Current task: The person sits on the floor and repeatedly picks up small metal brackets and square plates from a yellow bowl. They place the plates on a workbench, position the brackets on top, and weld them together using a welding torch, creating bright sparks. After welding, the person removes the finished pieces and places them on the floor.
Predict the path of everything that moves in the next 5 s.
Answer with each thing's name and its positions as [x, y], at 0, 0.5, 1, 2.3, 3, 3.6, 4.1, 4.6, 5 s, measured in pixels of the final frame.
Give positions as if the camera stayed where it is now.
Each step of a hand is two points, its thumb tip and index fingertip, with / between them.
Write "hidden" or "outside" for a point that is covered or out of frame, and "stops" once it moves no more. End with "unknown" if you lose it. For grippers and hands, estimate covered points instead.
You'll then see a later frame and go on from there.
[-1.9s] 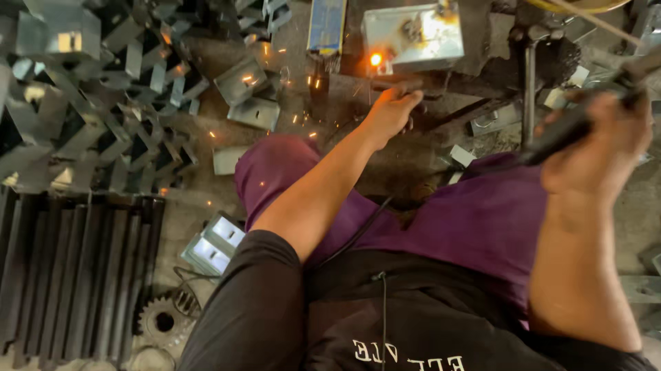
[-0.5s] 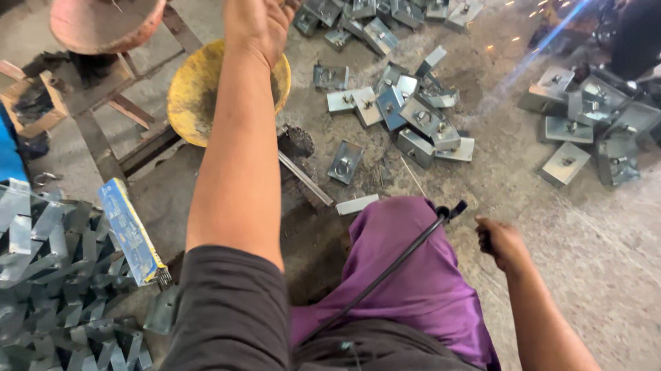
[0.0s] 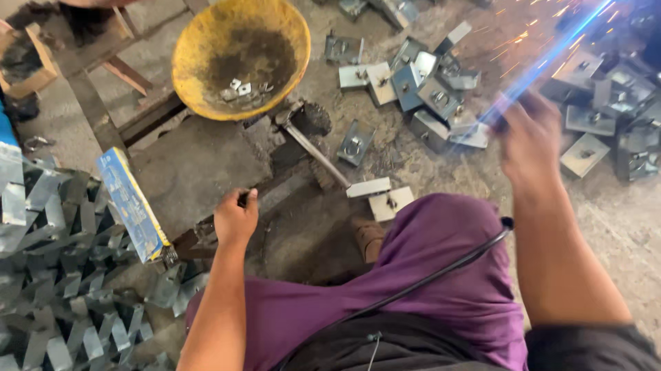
galvanized metal box with latch: [369, 188] [369, 188] [370, 165] [207, 161] [208, 184] [214, 178] [208, 180] [206, 184] [207, 176]
small square plate with hole: hidden hidden hidden hidden hidden hidden hidden [226, 67] [225, 171]
left hand: [256, 186]/[249, 188] [259, 186]/[239, 201] [258, 182]/[236, 201] [195, 222]/[207, 231] [202, 216]/[201, 216] [198, 210]/[193, 218] [180, 209]/[178, 214] [176, 210]/[174, 212] [195, 205]/[208, 197]
right hand: [500, 99]/[500, 104] [388, 145]/[389, 149] [375, 161]/[372, 169] [219, 149]/[216, 138] [241, 163]/[247, 161] [249, 108]/[249, 106] [235, 67]/[222, 57] [227, 65]/[219, 62] [227, 161]/[220, 159]

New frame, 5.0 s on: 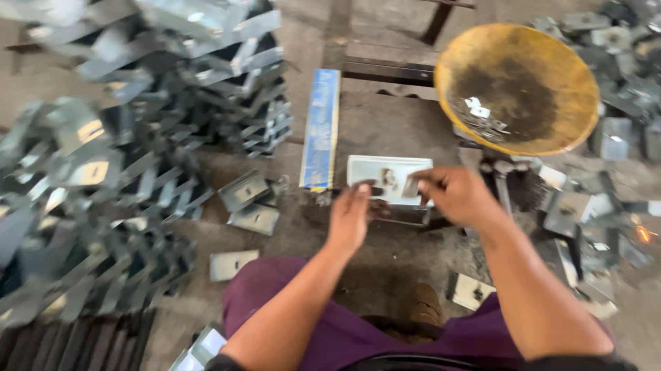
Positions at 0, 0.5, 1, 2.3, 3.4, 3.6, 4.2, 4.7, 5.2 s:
black welding electrode holder: hidden hidden hidden outside [473, 268] [471, 269] [473, 267] stops
small square plate with hole: [410, 188] [384, 224] [362, 217] [364, 206] [362, 209] [363, 209] hidden hidden hidden
left hand: [363, 188]/[373, 190] [387, 205]/[393, 210] [378, 205]/[376, 203] [361, 192]/[363, 199] [358, 193]/[358, 204] [359, 194]/[359, 204] [359, 190]/[360, 199] stops
right hand: [423, 184]/[415, 175] [397, 216]/[397, 198] unknown

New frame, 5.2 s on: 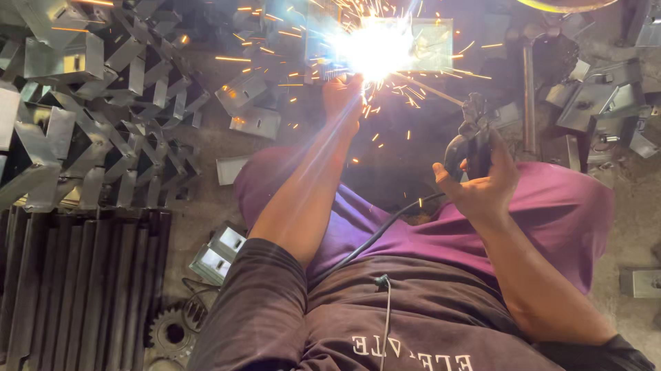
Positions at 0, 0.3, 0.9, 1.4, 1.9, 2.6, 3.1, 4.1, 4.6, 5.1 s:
black welding electrode holder: [475, 142] [473, 139] [495, 125] [367, 163] [357, 142] [360, 139] [362, 136] [575, 133] [564, 132] [554, 138]
galvanized metal box with latch: [407, 45] [407, 45] [407, 45] [407, 45] [407, 45] [407, 45] [407, 45] [408, 60] [379, 60] [416, 56]
small square plate with hole: hidden hidden [374, 70] [374, 70] hidden hidden hidden [363, 85] [341, 82] [399, 101]
left hand: [362, 75]/[360, 84] [361, 73]/[358, 84] [356, 69]/[361, 78] [247, 46]/[269, 55] [232, 44]/[256, 47] [239, 36]/[262, 42] [239, 34]/[264, 43] [432, 125]/[432, 89] [418, 87]/[434, 65] [446, 50]/outside
right hand: [437, 166]/[476, 126] [438, 164]/[471, 133] [469, 153]/[507, 115] [372, 181]/[371, 158] [363, 164]/[361, 136] [363, 158]/[365, 127] [365, 157]/[367, 124] [624, 117]/[572, 123] [595, 118]/[566, 120] [589, 119]/[558, 128]

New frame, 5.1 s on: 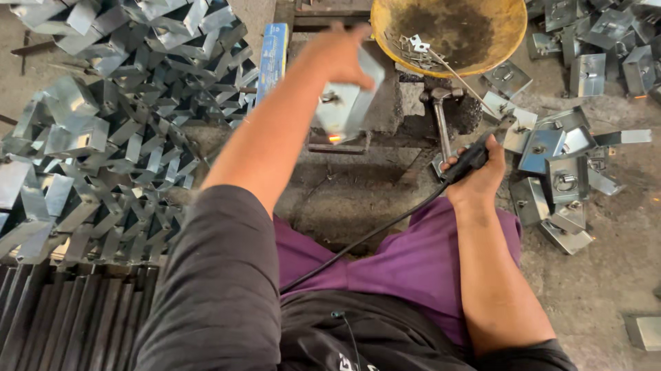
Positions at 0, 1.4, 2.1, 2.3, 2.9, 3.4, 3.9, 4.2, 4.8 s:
black welding electrode holder: [472, 158] [460, 155] [456, 142] [453, 141] [439, 142] [400, 151] [399, 150] stops
galvanized metal box with latch: [344, 100] [337, 103] [335, 86] stops
small square plate with hole: [337, 138] [353, 69] [362, 62] [362, 62] [362, 62] [362, 62] hidden hidden hidden
left hand: [363, 93]/[365, 35] [307, 141]/[312, 81] [330, 164]/[335, 160] [334, 158]/[334, 152] [317, 127]/[317, 131] [316, 122]/[320, 132] [317, 120]/[320, 130] [318, 119]/[319, 126] [316, 118]/[318, 123]
right hand: [496, 138]/[474, 148] [476, 135]/[462, 142] [456, 132]/[459, 130] [453, 132]/[456, 129] [416, 150]/[445, 124] [375, 170]/[407, 134] [375, 167]/[404, 130] stops

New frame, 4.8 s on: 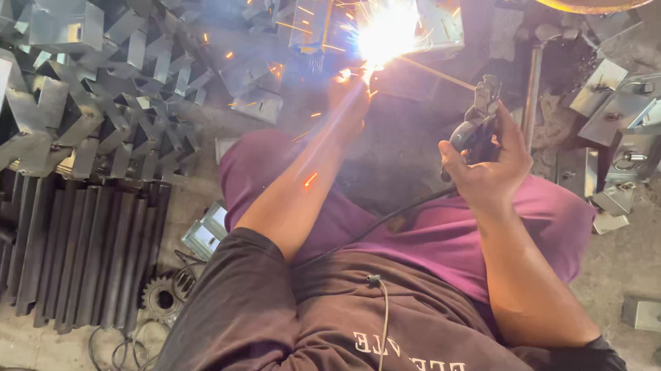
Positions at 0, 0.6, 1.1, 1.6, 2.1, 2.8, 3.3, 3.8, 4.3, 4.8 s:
black welding electrode holder: [480, 124] [481, 124] [476, 123] [484, 128] [387, 157] [369, 134] [368, 132] [372, 131] [415, 128] [574, 161]
left hand: [369, 65]/[369, 72] [367, 67]/[368, 76] [368, 64]/[368, 77] [364, 63]/[366, 77] [286, 24]/[293, 26] [274, 8]/[284, 15] [273, 7]/[282, 12] [272, 8]/[281, 18] [285, 42]/[297, 50] [420, 77]/[420, 75]
right hand: [444, 143]/[493, 106] [446, 140]/[491, 101] [446, 140]/[496, 102] [446, 150]/[500, 104] [373, 167]/[388, 129] [362, 155]/[372, 117] [361, 154]/[374, 115] [363, 153]/[377, 111] [392, 136]/[428, 101] [610, 147]/[592, 132]

